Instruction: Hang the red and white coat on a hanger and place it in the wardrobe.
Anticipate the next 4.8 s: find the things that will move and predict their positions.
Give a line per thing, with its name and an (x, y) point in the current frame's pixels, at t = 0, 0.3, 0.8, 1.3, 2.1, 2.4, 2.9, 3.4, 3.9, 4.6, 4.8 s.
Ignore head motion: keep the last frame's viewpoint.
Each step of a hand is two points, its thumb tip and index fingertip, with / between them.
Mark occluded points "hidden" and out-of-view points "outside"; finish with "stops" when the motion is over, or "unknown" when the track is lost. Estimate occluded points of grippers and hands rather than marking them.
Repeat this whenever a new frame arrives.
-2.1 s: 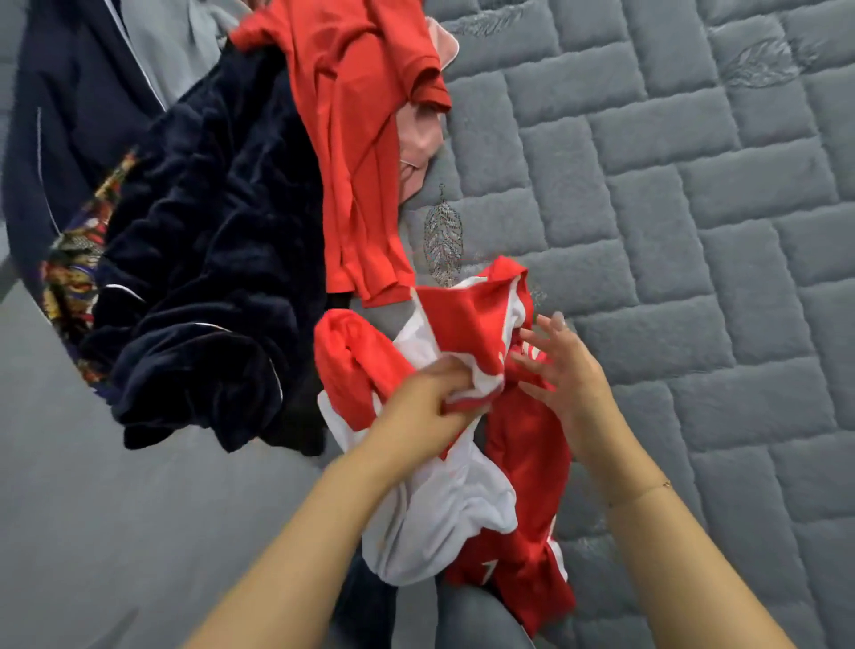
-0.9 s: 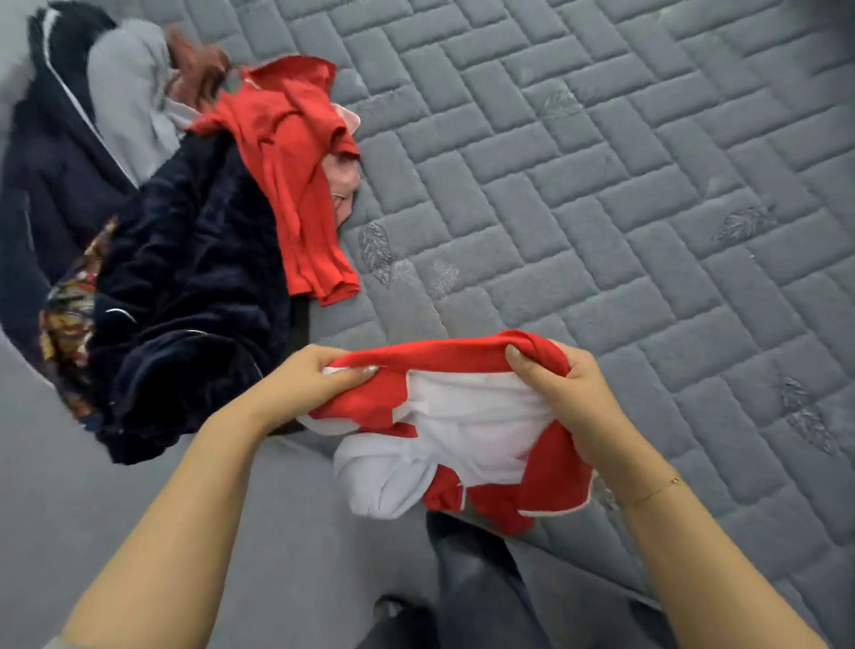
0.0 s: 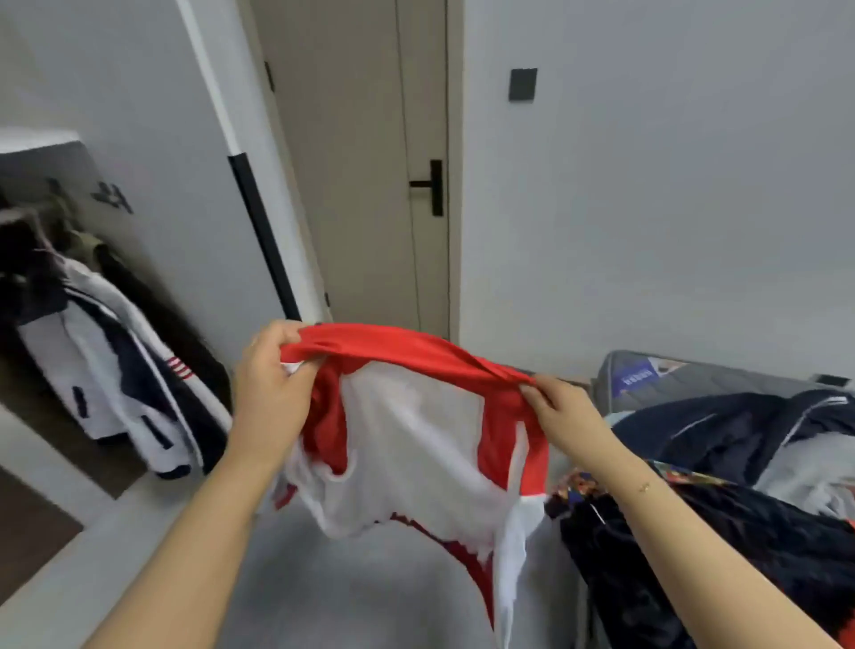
red and white zip jacket: (414, 442) (321, 430) (156, 457) outside outside outside outside outside outside (132, 419) (110, 395)
blue clothes hanger: hidden hidden outside outside outside outside outside (24, 449) (104, 480) (85, 366) outside
left hand: (322, 345)/(314, 352) (209, 407)/(181, 387) (10, 434)/(38, 448) outside outside outside outside outside outside (0, 353)/(11, 362) outside
right hand: (522, 388)/(519, 404) (416, 295)/(405, 322) (208, 293)/(215, 317) outside/(36, 384) outside outside outside outside/(38, 417) (79, 441)/(126, 445) (105, 294)/(89, 286) (178, 354)/(182, 310)

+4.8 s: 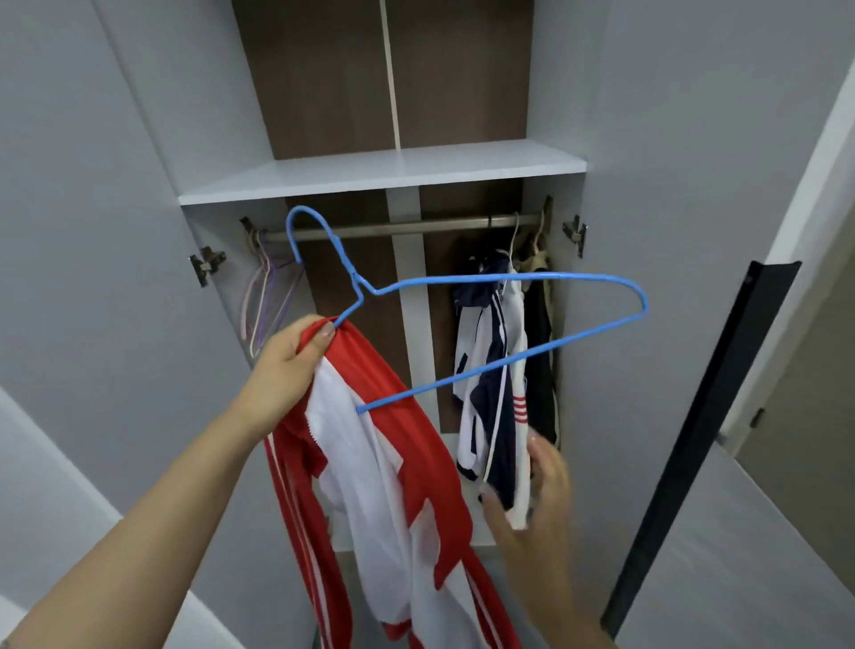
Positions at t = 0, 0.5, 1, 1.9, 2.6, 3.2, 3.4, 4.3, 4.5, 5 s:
red and white zip jacket: (381, 488) (334, 473) (317, 485) (304, 418) (331, 275) (385, 158) (390, 174) (390, 208) (379, 224) (350, 228)
blue clothes hanger: (394, 328) (316, 362) (302, 413) (295, 312) (337, 162) (376, 53) (385, 94) (388, 141) (393, 158) (393, 158)
left hand: (331, 325)/(345, 334) (246, 352)/(270, 354) (219, 388)/(231, 394) (216, 301)/(221, 318) (266, 161)/(277, 164) (333, 50)/(334, 72) (352, 93)/(346, 111) (356, 130)/(356, 129) (350, 140)/(353, 141) (346, 253)/(355, 243)
right hand: (476, 480)/(520, 432) (467, 400)/(458, 408) (418, 325)/(434, 336) (328, 310)/(343, 336) (369, 164)/(362, 171) (406, 38)/(417, 52) (406, 85)/(422, 96) (407, 122)/(404, 127) (388, 137)/(382, 140) (371, 262)/(363, 237)

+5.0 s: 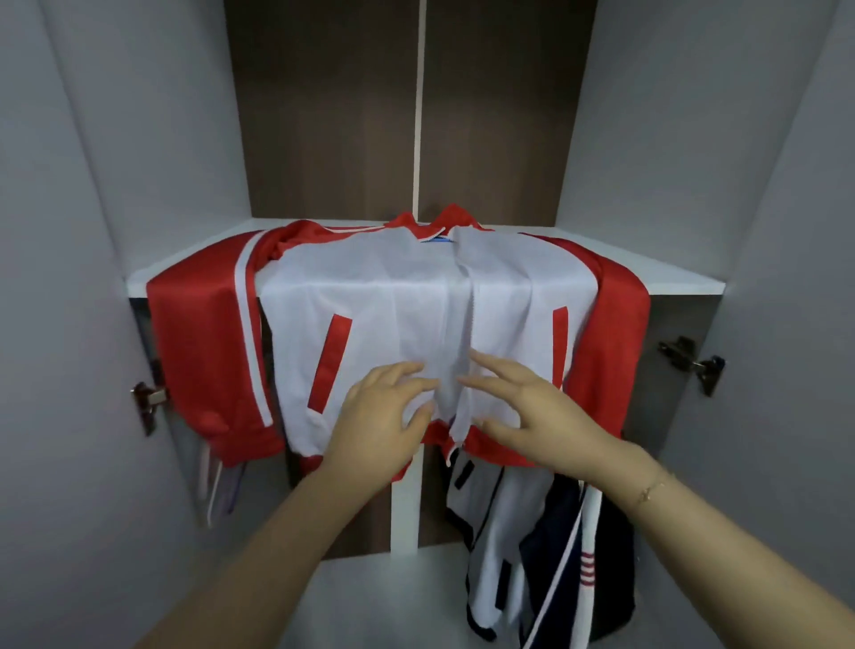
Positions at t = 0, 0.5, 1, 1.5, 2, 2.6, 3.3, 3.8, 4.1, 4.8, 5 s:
red and white zip jacket: (414, 341) (414, 341) (423, 348) (434, 357) (429, 353) (447, 349) (443, 360) (438, 374) stops
left hand: (430, 399)/(437, 378) (425, 482)/(413, 479) (406, 488)/(403, 487) (444, 500)/(440, 479) (437, 499)/(427, 479) (485, 450)/(492, 457) (454, 460)/(469, 458) (468, 506)/(470, 505) (465, 532)/(469, 519) (458, 507)/(436, 486) (458, 508)/(436, 487)
right hand: (475, 418)/(456, 372) (468, 477)/(454, 489) (467, 453)/(457, 466) (499, 508)/(496, 496) (485, 492)/(476, 480) (503, 511)/(483, 499) (494, 518)/(471, 525) (492, 546)/(480, 538) (492, 540)/(489, 552) (476, 541)/(482, 568) (476, 540)/(471, 554)

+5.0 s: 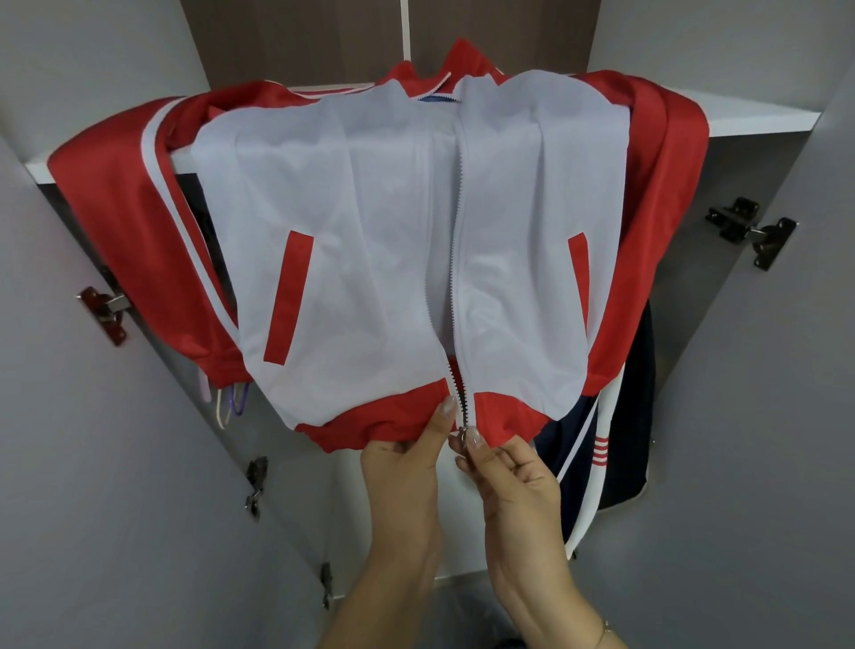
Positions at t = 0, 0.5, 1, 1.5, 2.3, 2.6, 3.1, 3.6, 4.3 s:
red and white zip jacket: (417, 250) (415, 252) (415, 256) (401, 272) (379, 263) (374, 302) (354, 272) (379, 300) (404, 254)
left hand: (453, 404)/(431, 383) (451, 413)/(435, 388) (443, 426)/(436, 411) (427, 447)/(418, 434) (424, 330)/(406, 353) (379, 394)/(361, 405) (392, 279)/(368, 300) (348, 304)/(327, 320) (419, 136)/(409, 132)
right hand: (473, 435)/(469, 449) (466, 437)/(461, 440) (464, 446)/(449, 474) (462, 335)/(459, 344) (430, 254)/(421, 273) (433, 132)/(419, 147) (402, 167)/(391, 180) (456, 97)/(445, 91) (455, 45)/(437, 42)

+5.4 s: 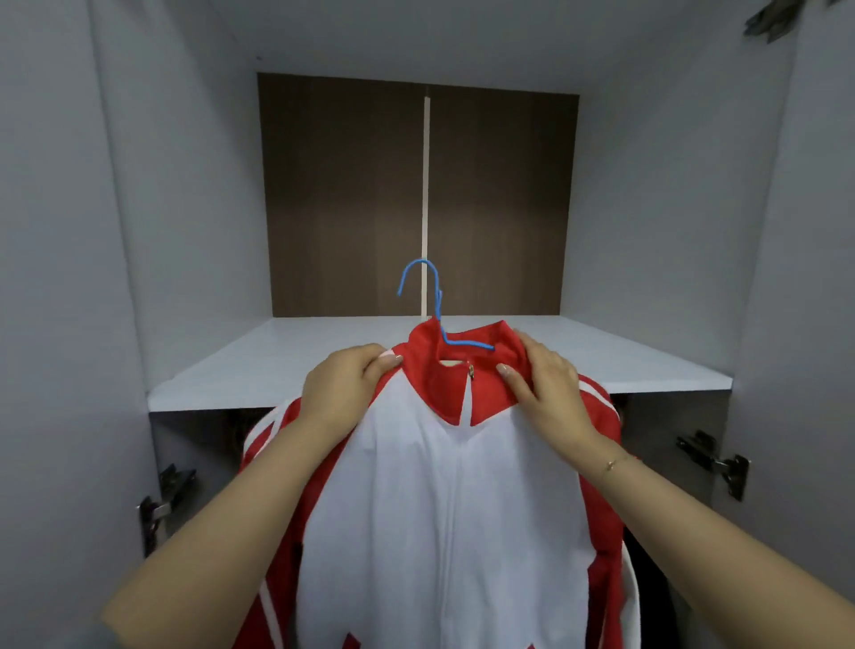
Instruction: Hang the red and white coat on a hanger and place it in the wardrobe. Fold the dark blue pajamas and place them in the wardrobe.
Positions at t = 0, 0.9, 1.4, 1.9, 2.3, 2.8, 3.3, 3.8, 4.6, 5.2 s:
red and white zip jacket: (448, 502) outside outside (518, 540) (527, 528) (520, 536) (520, 536) hidden hidden hidden
blue clothes hanger: (445, 340) (487, 556) (535, 522) (514, 442) (514, 440) (514, 440) hidden hidden hidden hidden
left hand: (395, 349)/(387, 378) (432, 576)/(427, 581) (476, 507)/(477, 501) (479, 521)/(486, 508) (506, 518)/(512, 507) (605, 610)/(624, 604) unknown
right hand: (500, 363)/(508, 332) (491, 549)/(502, 592) (592, 614)/outside (525, 488)/(533, 519) (543, 549)/(543, 566) outside unknown

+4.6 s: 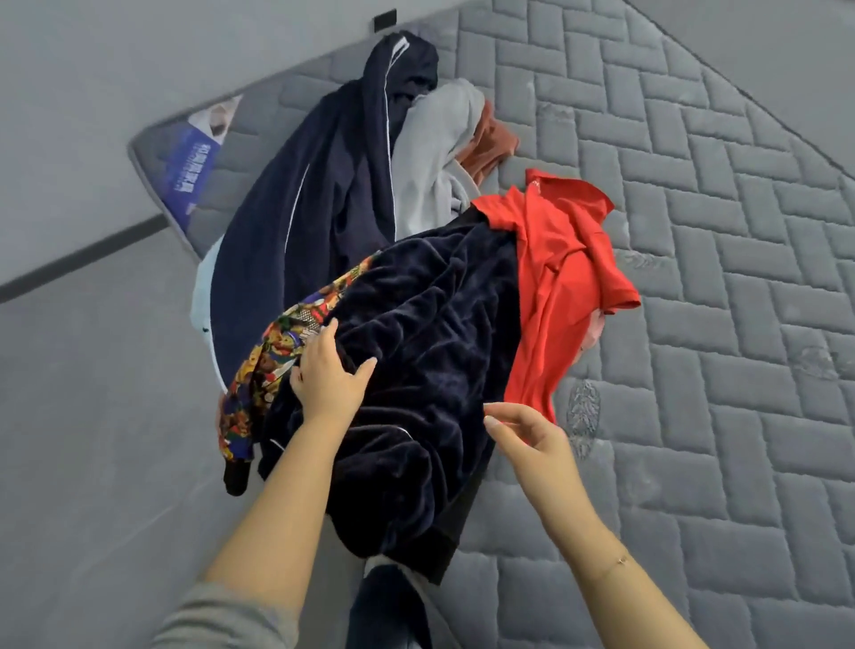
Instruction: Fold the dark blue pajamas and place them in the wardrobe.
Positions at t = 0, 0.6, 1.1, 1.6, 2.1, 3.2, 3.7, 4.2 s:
dark blue velvet pajama top: (407, 375) (410, 404) (487, 414) (485, 474) (613, 534) (720, 493) (760, 587) (717, 555)
left hand: (372, 356)/(332, 323) (504, 448)/(510, 449) (525, 428)/(497, 405) (581, 522)/(559, 491) (792, 581)/(749, 546) (744, 574)/(714, 544) outside (616, 548)/(583, 505)
right hand: (484, 421)/(478, 410) (461, 390)/(459, 384) (633, 428)/(600, 423) (635, 612)/outside (841, 632)/outside outside outside outside

